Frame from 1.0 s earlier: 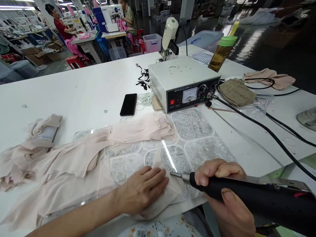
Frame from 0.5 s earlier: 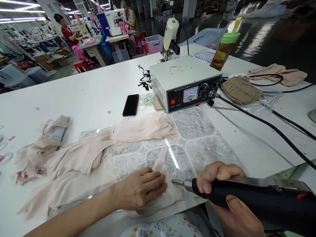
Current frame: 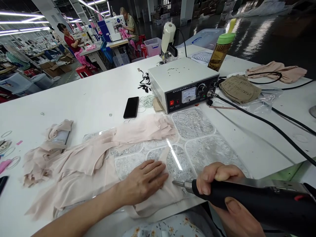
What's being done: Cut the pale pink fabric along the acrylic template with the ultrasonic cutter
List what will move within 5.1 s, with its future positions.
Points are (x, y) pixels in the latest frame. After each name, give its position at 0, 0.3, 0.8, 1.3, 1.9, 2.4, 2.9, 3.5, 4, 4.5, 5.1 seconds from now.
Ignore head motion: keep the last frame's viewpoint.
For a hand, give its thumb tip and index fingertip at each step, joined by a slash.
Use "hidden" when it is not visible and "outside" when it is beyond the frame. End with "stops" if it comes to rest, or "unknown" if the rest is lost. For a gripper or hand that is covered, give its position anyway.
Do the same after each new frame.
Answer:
black handheld ultrasonic cutter: (254, 200) (254, 200) (250, 198) (243, 190) (253, 193) (261, 200) (249, 195) (247, 178) (238, 173) (231, 168) (231, 165)
pale pink fabric panel: (160, 194) (160, 194) (160, 194) (159, 194) (158, 192) (157, 192) (156, 191) (154, 190) (152, 189) stops
right hand: (232, 194)/(222, 183) (233, 194)/(223, 183) (229, 193)/(221, 182) (222, 184)/(217, 174) (215, 180)/(211, 175) (224, 188)/(218, 180) (222, 192)/(216, 181) (221, 169)/(221, 161) unknown

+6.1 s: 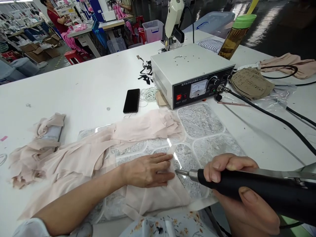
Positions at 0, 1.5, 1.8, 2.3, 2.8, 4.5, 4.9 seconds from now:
black handheld ultrasonic cutter: (257, 188) (258, 185) (255, 184) (254, 181) (253, 178) (260, 185) (260, 185)
pale pink fabric panel: (158, 191) (158, 190) (156, 190) (156, 189) (157, 189) (164, 183) (168, 184)
left hand: (167, 185)/(172, 176) (167, 185)/(172, 176) (166, 185)/(172, 176) (166, 184)/(172, 175) (166, 185)/(172, 176) (160, 194)/(166, 177) (156, 203)/(164, 185)
right hand: (246, 185)/(234, 173) (228, 175)/(224, 167) (225, 174)/(223, 168) (220, 167)/(220, 164) (219, 163)/(219, 160) unknown

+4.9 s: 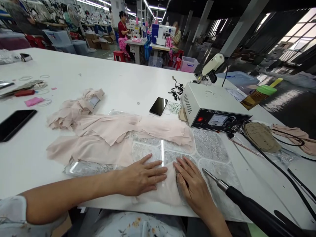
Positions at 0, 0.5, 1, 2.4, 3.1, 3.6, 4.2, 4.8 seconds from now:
pale pink fabric panel: (163, 186) (160, 182) (152, 189) (107, 158) (110, 124) (108, 137) stops
sheer pale pink fabric panel: (96, 150) (96, 150) (96, 150) (96, 150) (96, 150) hidden hidden (63, 155)
left hand: (157, 189)/(167, 178) (144, 178)/(151, 174) (138, 181)/(138, 182) (98, 163)/(106, 164) (106, 117)/(111, 117) (150, 133)/(153, 133) (153, 129)/(152, 133) (94, 140)/(95, 143)
right hand: (178, 175)/(172, 162) (187, 169)/(182, 159) unknown

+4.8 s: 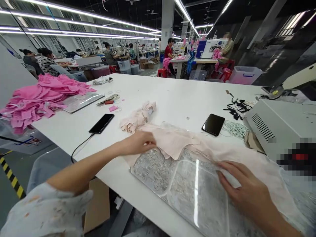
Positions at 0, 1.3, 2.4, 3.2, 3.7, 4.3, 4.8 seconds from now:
pale pink fabric panel: (170, 142) (170, 142) (174, 142) (170, 142) (167, 146) (163, 157) (158, 168)
sheer pale pink fabric panel: (136, 153) (165, 170) (163, 159) stops
left hand: (157, 146)/(157, 149) (153, 175)/(160, 172) (168, 133)/(172, 132) (168, 132)/(168, 135) (155, 141)/(160, 146) (148, 152)/(155, 161) (145, 172)/(142, 180)
right hand: (221, 171)/(217, 164) (205, 184)/(192, 180) (187, 141)/(188, 137) (187, 142)/(184, 139) (184, 161)/(181, 164) (170, 163)/(161, 155) (184, 186)/(174, 188)

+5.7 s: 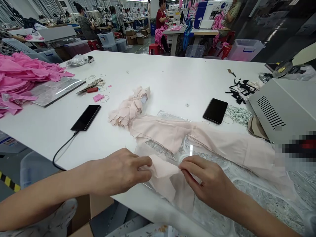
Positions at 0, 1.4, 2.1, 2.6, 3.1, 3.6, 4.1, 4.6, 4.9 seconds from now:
pale pink fabric panel: (162, 172) (166, 171) (169, 133) (163, 129) stops
sheer pale pink fabric panel: (178, 194) (178, 194) (178, 194) (168, 170) (176, 184) stops
pale pink fabric strip: hidden hidden hidden (239, 146) (243, 147) (242, 147) (245, 150) (267, 161) (245, 193)
left hand: (138, 169)/(140, 179) (150, 153)/(156, 149) (155, 129)/(160, 124) (172, 180)/(186, 178) (207, 156)/(213, 151) (212, 144)/(209, 144) (213, 143)/(210, 145) (226, 151)/(220, 156) (206, 184)/(201, 191)
right hand: (187, 166)/(179, 168) (183, 161)/(191, 174) (193, 137)/(186, 132) (264, 175)/(251, 168) (264, 168)/(257, 157) (271, 164)/(259, 158) (281, 167)/(269, 161) (305, 184)/(291, 171) (289, 210)/(273, 198)

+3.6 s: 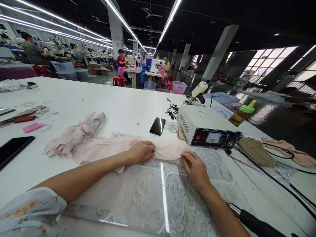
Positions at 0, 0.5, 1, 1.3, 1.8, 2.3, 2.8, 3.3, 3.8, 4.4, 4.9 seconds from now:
pale pink fabric strip: (169, 150) (170, 152) (173, 154) (166, 182) (167, 181) (171, 179) (181, 198) (185, 196) (185, 197) (183, 199) (187, 203)
left hand: (154, 153)/(153, 154) (154, 152)/(154, 155) (152, 154)/(151, 160) (144, 187)/(140, 196) (158, 177)/(157, 185) (145, 179)/(147, 185) (169, 203)/(178, 201) (162, 198)/(175, 197) (162, 202)/(176, 202) (160, 205)/(176, 204) (168, 224)/(181, 219)
right hand: (185, 157)/(180, 156) (187, 157)/(184, 156) (194, 163)/(190, 158) (192, 185)/(187, 181) (176, 193)/(169, 176) (203, 187)/(185, 171) (204, 199)/(192, 186) (206, 204)/(197, 198) (204, 207)/(199, 207) (206, 204)/(197, 197) (209, 218)/(198, 202)

